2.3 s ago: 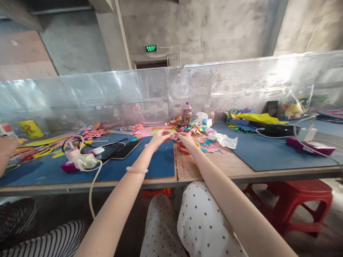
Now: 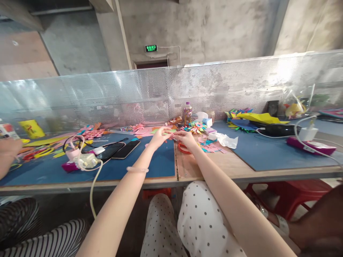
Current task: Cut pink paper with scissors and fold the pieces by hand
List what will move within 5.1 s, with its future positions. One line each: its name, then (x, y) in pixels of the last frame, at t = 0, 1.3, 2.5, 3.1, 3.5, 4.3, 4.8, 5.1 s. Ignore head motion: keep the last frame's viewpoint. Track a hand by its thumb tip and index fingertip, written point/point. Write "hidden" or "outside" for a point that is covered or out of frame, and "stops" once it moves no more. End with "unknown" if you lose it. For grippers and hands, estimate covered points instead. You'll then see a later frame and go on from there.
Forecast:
left hand: (172, 134)/(171, 130) (174, 135)/(172, 133) (174, 134)/(172, 134) stops

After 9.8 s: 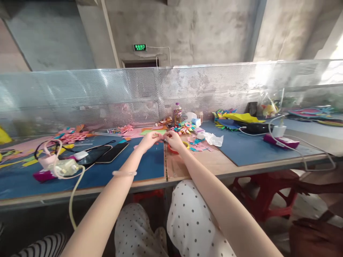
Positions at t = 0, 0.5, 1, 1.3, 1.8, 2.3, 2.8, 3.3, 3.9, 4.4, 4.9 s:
right hand: (165, 136)/(164, 137) (167, 138)/(165, 139) (166, 140)/(164, 141) (166, 141)/(165, 142) (167, 142)/(165, 144) (165, 142)/(164, 144) (167, 141)/(164, 142) (168, 139)/(166, 134) (159, 181)/(152, 172) (165, 161)/(160, 162) unknown

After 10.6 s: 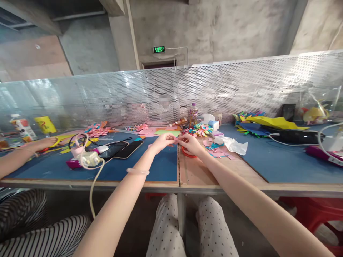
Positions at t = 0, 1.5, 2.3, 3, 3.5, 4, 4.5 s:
left hand: (178, 141)/(176, 139) (180, 141)/(181, 144) (181, 143)/(181, 146) (179, 140)/(181, 141) (179, 138)/(181, 138) (180, 138)/(181, 142) (180, 140)/(182, 143)

